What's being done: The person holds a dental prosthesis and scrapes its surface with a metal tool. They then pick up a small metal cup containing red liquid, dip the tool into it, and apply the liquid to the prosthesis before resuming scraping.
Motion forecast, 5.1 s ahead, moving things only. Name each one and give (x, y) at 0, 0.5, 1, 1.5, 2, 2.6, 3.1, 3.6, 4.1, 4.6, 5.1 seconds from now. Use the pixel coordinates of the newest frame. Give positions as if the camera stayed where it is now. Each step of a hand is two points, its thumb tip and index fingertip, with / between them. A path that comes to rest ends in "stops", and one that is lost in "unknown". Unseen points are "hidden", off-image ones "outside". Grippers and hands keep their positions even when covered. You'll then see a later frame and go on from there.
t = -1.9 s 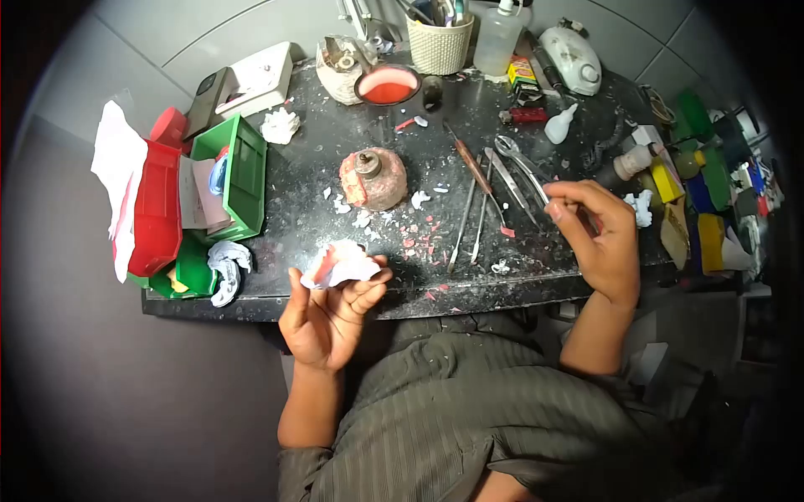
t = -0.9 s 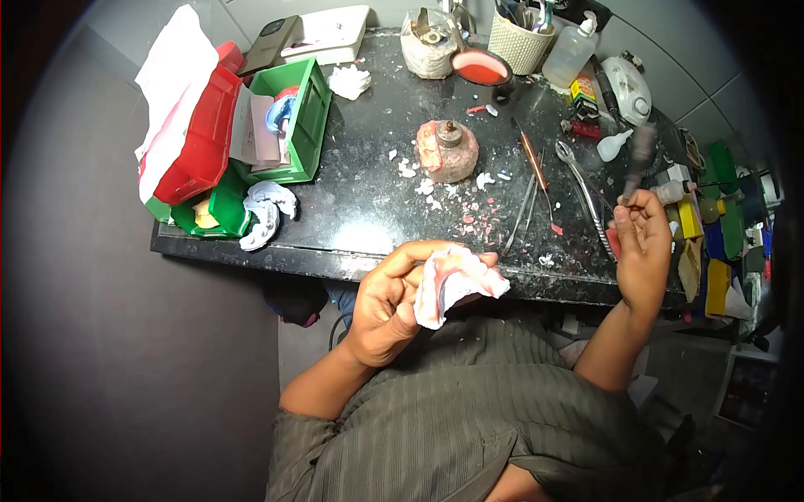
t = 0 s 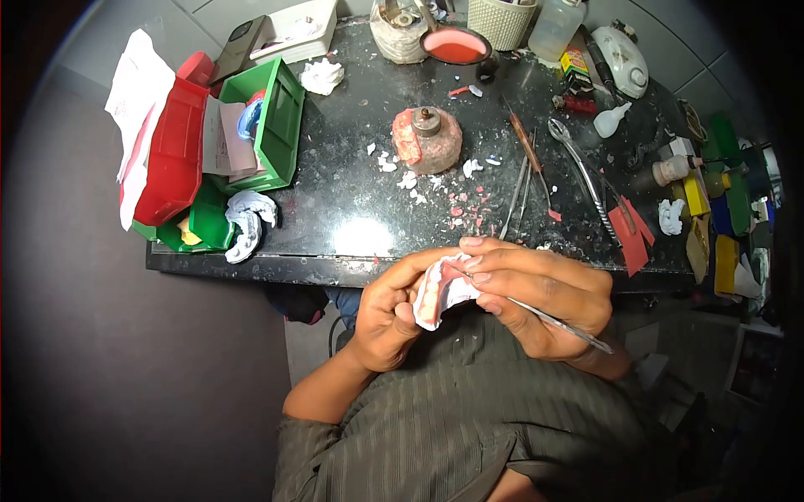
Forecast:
pink wax denture on white plaster cast: (443, 287) (443, 285) (451, 280) (431, 293) (434, 294) (442, 288) (441, 290) (441, 289) (444, 285) (426, 296) (421, 294)
flat metal wax knife: (538, 311) (537, 310) (536, 303) (570, 271) (541, 294) (526, 324) (523, 324) (525, 323) (525, 315) (531, 276) (522, 291)
left hand: (406, 316)/(451, 249) (418, 317)/(447, 247) (405, 299)/(447, 249) (372, 247)/(465, 275) (386, 245)/(470, 274) (388, 263)/(452, 252) (390, 266)/(454, 255) (385, 262)/(449, 256) (386, 250)/(457, 261) (364, 238)/(440, 286) (394, 231)/(425, 282)
right hand: (486, 298)/(482, 275) (487, 285)/(481, 271) (488, 280)/(485, 268) (546, 267)/(533, 241) (498, 283)/(489, 267) (482, 346)/(463, 279) (476, 344)/(461, 281) (479, 339)/(463, 283) (472, 307)/(470, 276) (478, 279)/(475, 264) (467, 295)/(463, 282)

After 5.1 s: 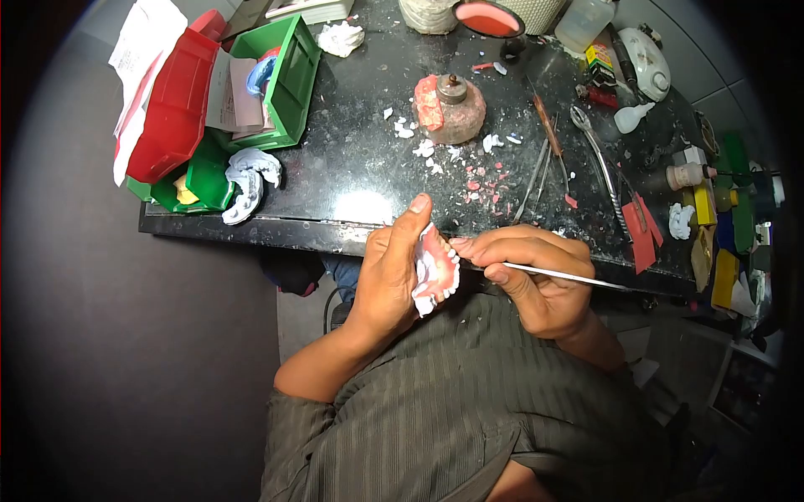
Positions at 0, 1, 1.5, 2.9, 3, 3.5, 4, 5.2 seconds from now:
pink wax denture on white plaster cast: (435, 267) (433, 264) (424, 257) (441, 261) (443, 260) (445, 260) (452, 262) (441, 263)
flat metal wax knife: (543, 272) (547, 264) (549, 259) (533, 295) (526, 299) (517, 303) (521, 306) (529, 310)
left hand: (411, 197)/(438, 255) (412, 193)/(441, 249) (393, 191)/(442, 255) (416, 225)/(437, 262) (424, 233)/(431, 270) (433, 236)/(429, 273) (444, 234)/(435, 272) (436, 208)/(438, 263)

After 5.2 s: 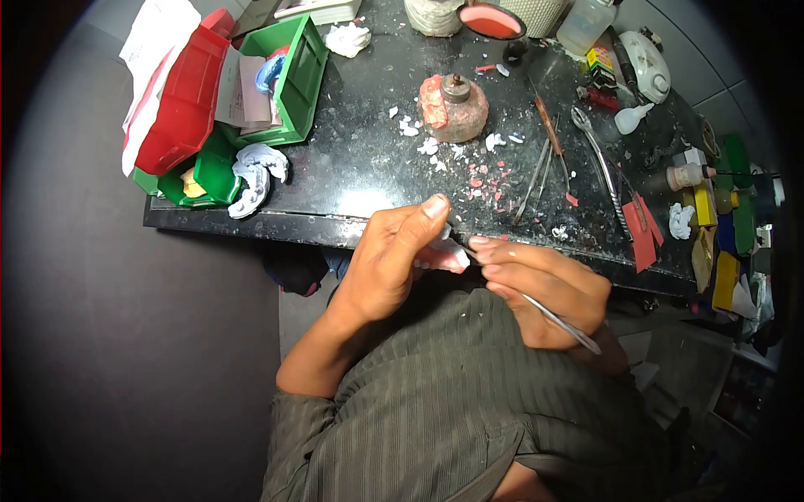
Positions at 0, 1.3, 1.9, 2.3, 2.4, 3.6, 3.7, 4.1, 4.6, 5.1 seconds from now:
pink wax denture on white plaster cast: (443, 255) (352, 154) (357, 164) (366, 166) (366, 168) (343, 154) (347, 154) (355, 151) (351, 147) (384, 160)
flat metal wax knife: (530, 301) (682, 216) (664, 208) (661, 212) (660, 213) (652, 197) (652, 199) stops
left hand: (439, 200)/(441, 255) (309, 150)/(369, 117) (331, 139)/(362, 120) (343, 142)/(367, 114) (344, 143)/(368, 115) (314, 143)/(342, 106) (322, 145)/(339, 109) (346, 170)/(357, 117) (310, 155)/(355, 116) (336, 191)/(366, 118)
right hand: (492, 280)/(494, 267) (672, 187)/(665, 166) (651, 187)/(651, 171) (646, 189)/(645, 171) (645, 189)/(645, 171) (645, 187)/(642, 172) (643, 188)/(642, 172) (645, 192)/(646, 179) (644, 193)/(643, 182) (642, 186)/(641, 171)

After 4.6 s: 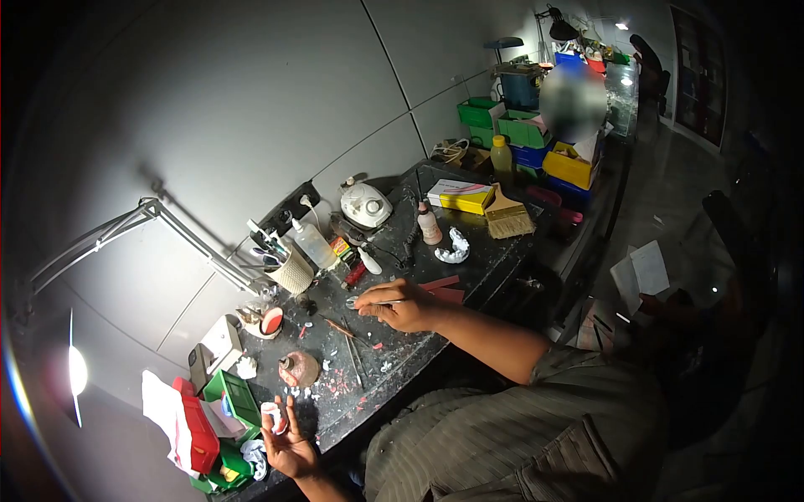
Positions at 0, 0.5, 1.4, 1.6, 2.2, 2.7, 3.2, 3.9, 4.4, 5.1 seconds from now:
pink wax denture on white plaster cast: (273, 417) (277, 413) (307, 429) (307, 429) (308, 429) (294, 414) (299, 419) (300, 418) (300, 415) (303, 426)
flat metal wax knife: (381, 302) (381, 303) (329, 404) (334, 404) (337, 406) (329, 387) (335, 406) (337, 403) (327, 379) (330, 414)
left hand: (259, 429)/(265, 403) (265, 433)/(263, 403) (277, 422)/(315, 415) (285, 420)/(315, 416) (282, 418)/(318, 418) (288, 430)/(291, 396) (310, 434)/(286, 400) (315, 431)/(287, 399) (328, 418)/(282, 415) (325, 416)/(295, 438)
right hand: (363, 313)/(362, 308) (365, 309)/(356, 305) (315, 414)/(306, 409) (320, 418)/(312, 414) (324, 416)/(316, 415) (311, 393)/(305, 389) (320, 418)/(310, 413) (322, 415)/(311, 412) (312, 394)/(309, 390) (315, 422)/(307, 417)

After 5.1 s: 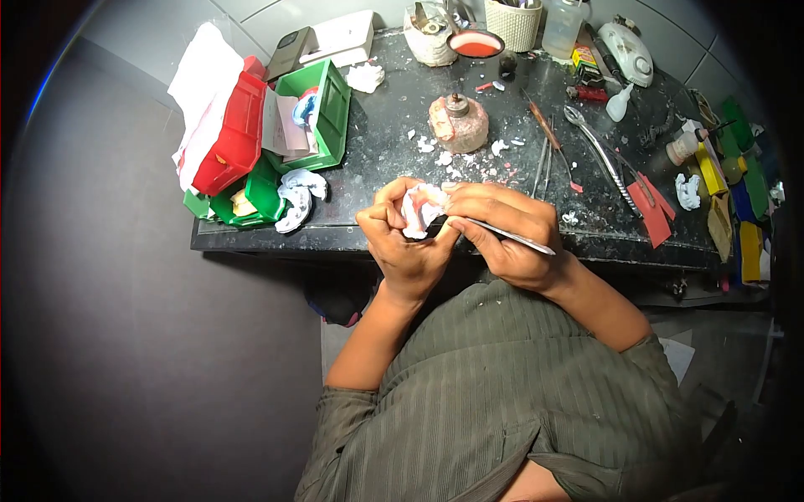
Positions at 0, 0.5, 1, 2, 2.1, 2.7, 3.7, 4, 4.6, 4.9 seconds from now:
pink wax denture on white plaster cast: (423, 208) (425, 207) (429, 208) (428, 211) (432, 211) (405, 190) (430, 205) (429, 209) stops
flat metal wax knife: (496, 230) (489, 232) (489, 230) (530, 184) (552, 183) (601, 182) (510, 251) (488, 245) stops
left hand: (464, 217)/(399, 220) (460, 210)/(403, 217) (456, 209)/(407, 212) (465, 215)/(402, 197) (463, 216)/(412, 194) (445, 209)/(401, 162) (335, 187)/(454, 176) (330, 205)/(459, 178) (342, 217)/(456, 191) (345, 215)/(456, 193)
right hand: (460, 221)/(456, 208) (460, 221)/(456, 209) (465, 219)/(463, 213) (488, 191)/(476, 187) (506, 185)/(492, 176) (554, 175)/(543, 165) (467, 246)/(464, 227) (456, 233)/(455, 220) (455, 241)/(451, 226) (457, 242)/(451, 227)

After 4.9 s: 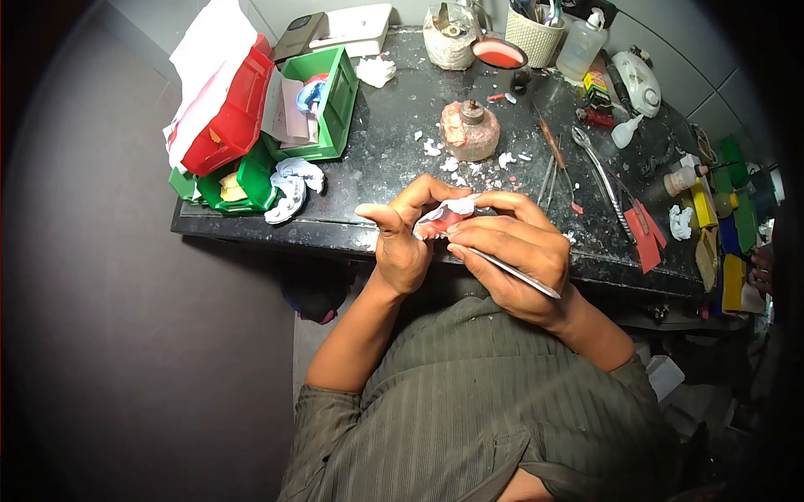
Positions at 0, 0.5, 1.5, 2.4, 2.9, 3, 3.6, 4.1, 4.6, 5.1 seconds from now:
pink wax denture on white plaster cast: (443, 218) (446, 216) (443, 204) (456, 205) (418, 190) (417, 187) (412, 186) stops
flat metal wax knife: (501, 264) (503, 263) (517, 250) (521, 243) (576, 176) (575, 190) (583, 204) stops
left hand: (353, 212)/(464, 202) (356, 206)/(463, 202) (348, 169)/(443, 200) (481, 245)/(463, 158) (451, 218)/(414, 147) (450, 212)/(410, 143) (445, 209)/(403, 145) stops
right hand: (464, 252)/(462, 236) (470, 247)/(467, 233) (482, 233)/(485, 215) (487, 233)/(484, 222) (580, 200)/(592, 218) (581, 205)/(597, 220) (681, 108)/(693, 126) (654, 129)/(670, 139) (604, 106)/(621, 108) (503, 15)/(497, 24)

